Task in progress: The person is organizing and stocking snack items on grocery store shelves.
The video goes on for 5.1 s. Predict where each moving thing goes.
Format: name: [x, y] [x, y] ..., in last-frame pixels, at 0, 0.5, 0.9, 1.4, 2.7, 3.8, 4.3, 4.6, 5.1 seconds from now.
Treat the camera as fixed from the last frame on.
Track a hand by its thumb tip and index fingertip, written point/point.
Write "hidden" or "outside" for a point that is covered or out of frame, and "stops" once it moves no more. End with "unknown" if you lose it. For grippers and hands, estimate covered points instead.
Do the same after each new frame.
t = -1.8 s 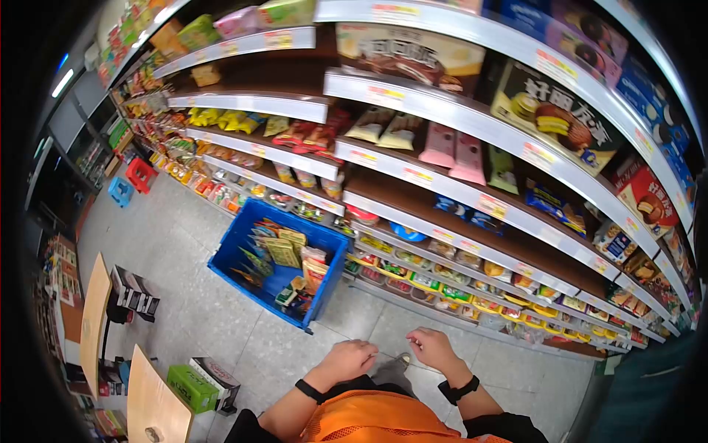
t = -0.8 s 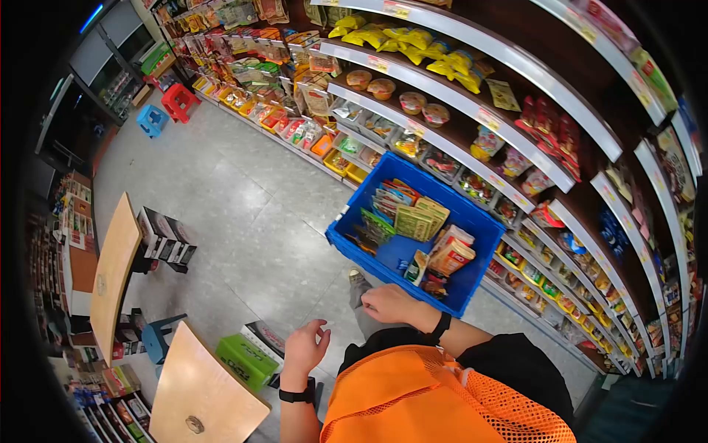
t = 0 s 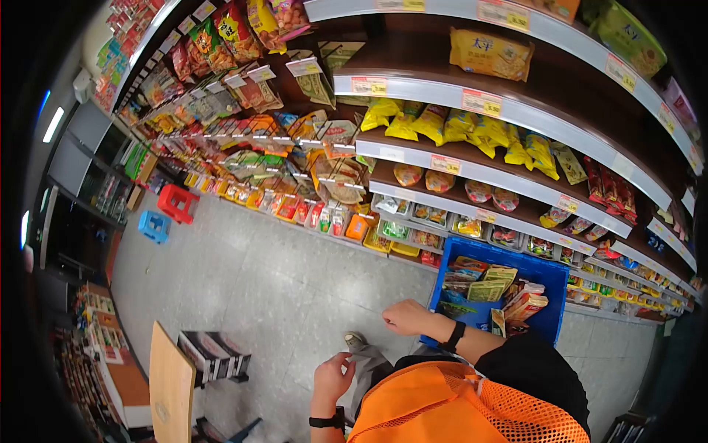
green and tan sunflower seed packet: [485, 290] [485, 290] [485, 290] [485, 290] [463, 252] [300, 153] [312, 151] [324, 143] [331, 121]
left hand: [355, 358]/[352, 351] [285, 308]/[287, 302] [341, 278]/[345, 271] [410, 267]/[415, 262] [401, 228]/[423, 206] [274, 172]/[272, 151] [275, 152]/[278, 127] [285, 150]/[295, 145] [296, 137]/[304, 128]
right hand: [388, 322]/[390, 319] [335, 295]/[340, 292] [397, 304]/[402, 303] [475, 289]/[471, 298] [463, 249]/[461, 262] [265, 163]/[294, 140] [323, 152]/[327, 142] [329, 138]/[333, 130] [329, 108]/[344, 102]

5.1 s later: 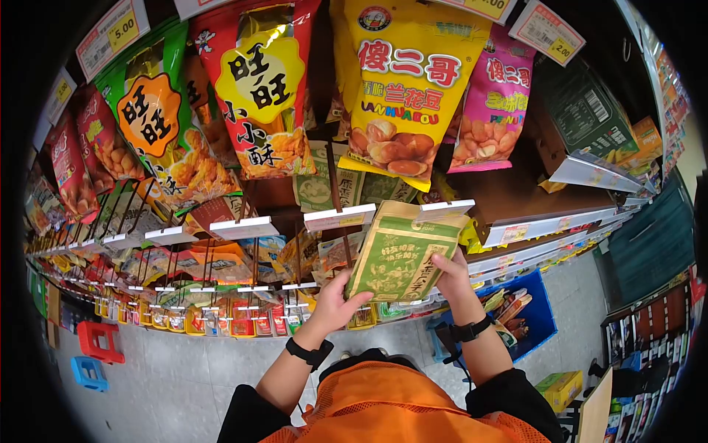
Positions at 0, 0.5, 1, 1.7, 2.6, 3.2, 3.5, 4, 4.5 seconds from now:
green and tan sunflower seed packet: [403, 255] [401, 239] [403, 228] [407, 210] stops
green and tan sunflower seed packet: [493, 300] [493, 300] [493, 300] [493, 300] [493, 302] [495, 305] [513, 314] [505, 317] [391, 338]
left hand: [370, 292]/[363, 272] [373, 274]/[367, 253] [377, 258]/[372, 242] [357, 286]/[353, 288] [484, 345]/[480, 334] [487, 345]/[483, 334] [481, 343]/[479, 332] [445, 317]/[445, 307] [362, 343]/[374, 323]
right hand: [435, 252]/[429, 232] [439, 237]/[434, 217] [429, 219]/[432, 204] [456, 297]/[457, 290] [484, 311]/[488, 296] [492, 310]/[490, 309] [515, 311]/[513, 314] [535, 324]/[539, 323] [456, 308]/[455, 285]

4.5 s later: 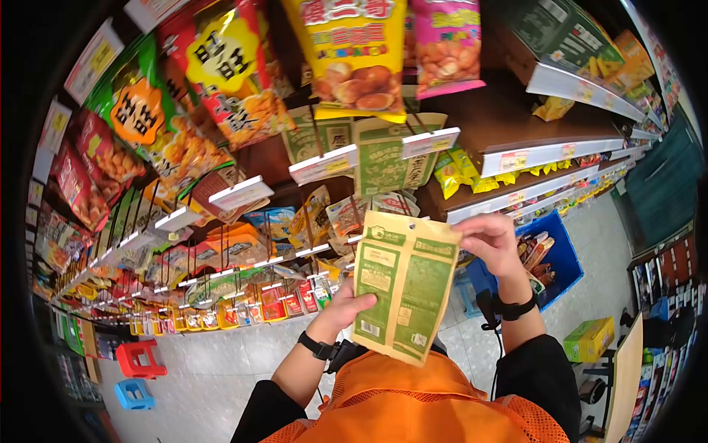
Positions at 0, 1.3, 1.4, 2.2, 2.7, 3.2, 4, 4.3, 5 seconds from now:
green and tan sunflower seed packet: [403, 286] [336, 214] [333, 211] [334, 187] [337, 174] stops
red and tan sunflower seed packet: [508, 247] [508, 247] [508, 247] [508, 247] [508, 247] [508, 247] [513, 250] [512, 251] [555, 262]
left hand: [374, 294]/[386, 274] [320, 243]/[313, 222] [316, 239]/[309, 217] [315, 216]/[310, 197] [297, 210]/[290, 209] [436, 284]/[426, 281] [518, 282]/[516, 279] [514, 280]/[512, 277] [521, 290]/[520, 276]
right hand: [461, 244]/[456, 219] [353, 209]/[358, 191] [351, 207]/[357, 187] [350, 184]/[355, 169] [376, 205]/[382, 195] [453, 260]/[455, 256] [508, 253]/[508, 246] [508, 250]/[508, 248] [568, 251]/[569, 251]

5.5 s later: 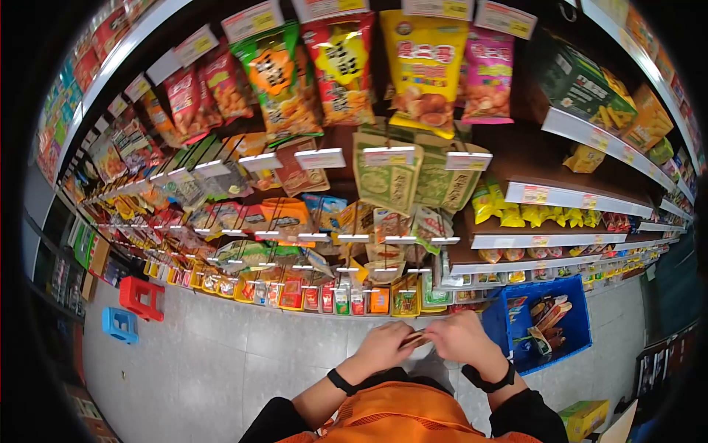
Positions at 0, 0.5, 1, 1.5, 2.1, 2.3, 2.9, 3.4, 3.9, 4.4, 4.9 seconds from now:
red and tan sunflower seed packet: [416, 337] [309, 312] [316, 250] [280, 209] [272, 196] [276, 194] [286, 188] stops
left hand: [421, 349]/[419, 333] [304, 315]/[308, 308] [311, 282]/[311, 269] [286, 252]/[284, 236] [274, 230]/[275, 213] [278, 220]/[279, 206] [287, 229]/[279, 229] [429, 334]/[429, 325] [487, 361]/[490, 352] [504, 325]/[506, 317] [502, 340]/[502, 331]
right hand: [435, 336]/[439, 335] [352, 300]/[361, 282] [333, 278]/[332, 264] [300, 238]/[303, 225] [285, 218]/[293, 203] [288, 209]/[296, 194] [322, 228]/[334, 214] [454, 327]/[458, 327] [501, 361]/[502, 362] [525, 357]/[523, 356] [504, 363]/[501, 366]

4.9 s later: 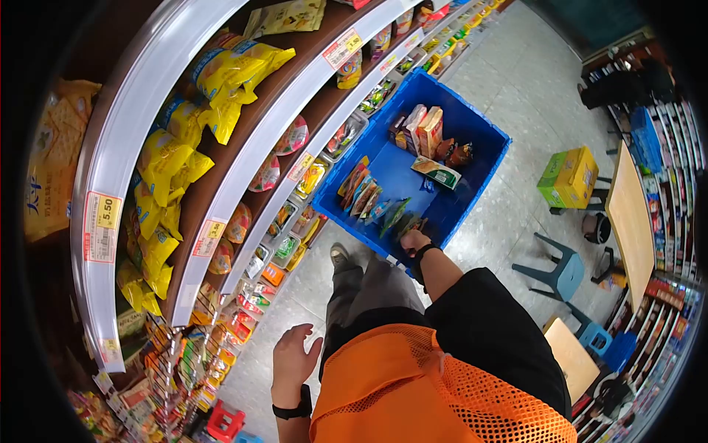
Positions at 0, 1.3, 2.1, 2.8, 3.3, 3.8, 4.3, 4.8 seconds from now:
yellow-orange sunflower seed pouch: [415, 227] [271, 371] [199, 438] [153, 417] [146, 411] [146, 412] [143, 405] [140, 403]
left hand: [318, 337]/[310, 325] [265, 421]/[242, 411] [210, 439]/[206, 433] [160, 421]/[151, 416] [152, 414]/[144, 408] [153, 415]/[145, 409] [149, 406]/[140, 398] [163, 407]/[159, 407]
right hand: [405, 244]/[406, 247] [279, 376]/[269, 368] [189, 429]/[183, 424] [156, 412]/[152, 408] [151, 409]/[148, 405] [152, 410]/[147, 406] [147, 401]/[142, 398] [162, 402]/[161, 398]

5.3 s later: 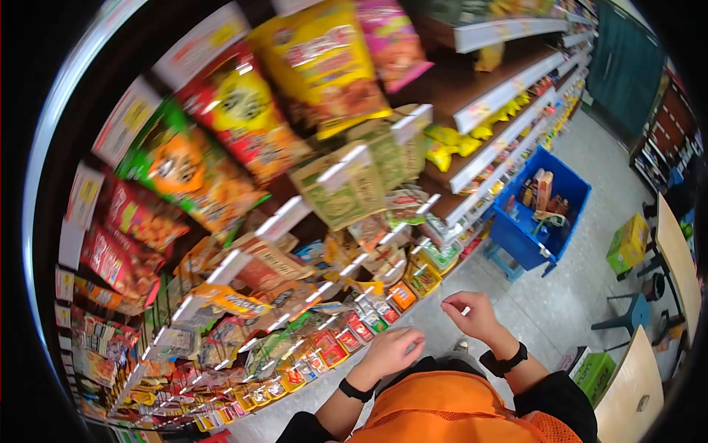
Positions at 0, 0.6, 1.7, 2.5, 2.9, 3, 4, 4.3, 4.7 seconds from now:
tan and clear pouch of dark seeds: hidden [569, 220] [541, 233] [569, 194] [511, 273] [492, 293] [242, 382] [216, 358] [207, 346]
left hand: [421, 341]/[420, 337] [516, 293]/[514, 286] [531, 241]/[529, 237] [549, 229]/[544, 215] [505, 297]/[491, 282] [488, 315]/[478, 303] [263, 393]/[258, 386] [235, 373]/[235, 370] [217, 361]/[213, 353]
right hand: [444, 305]/[446, 303] [543, 268]/[543, 268] [541, 249]/[537, 246] [570, 200]/[571, 203] [522, 252]/[520, 246] [497, 266]/[494, 257] [270, 370]/[269, 370] [246, 353]/[241, 350] [235, 346]/[232, 339]

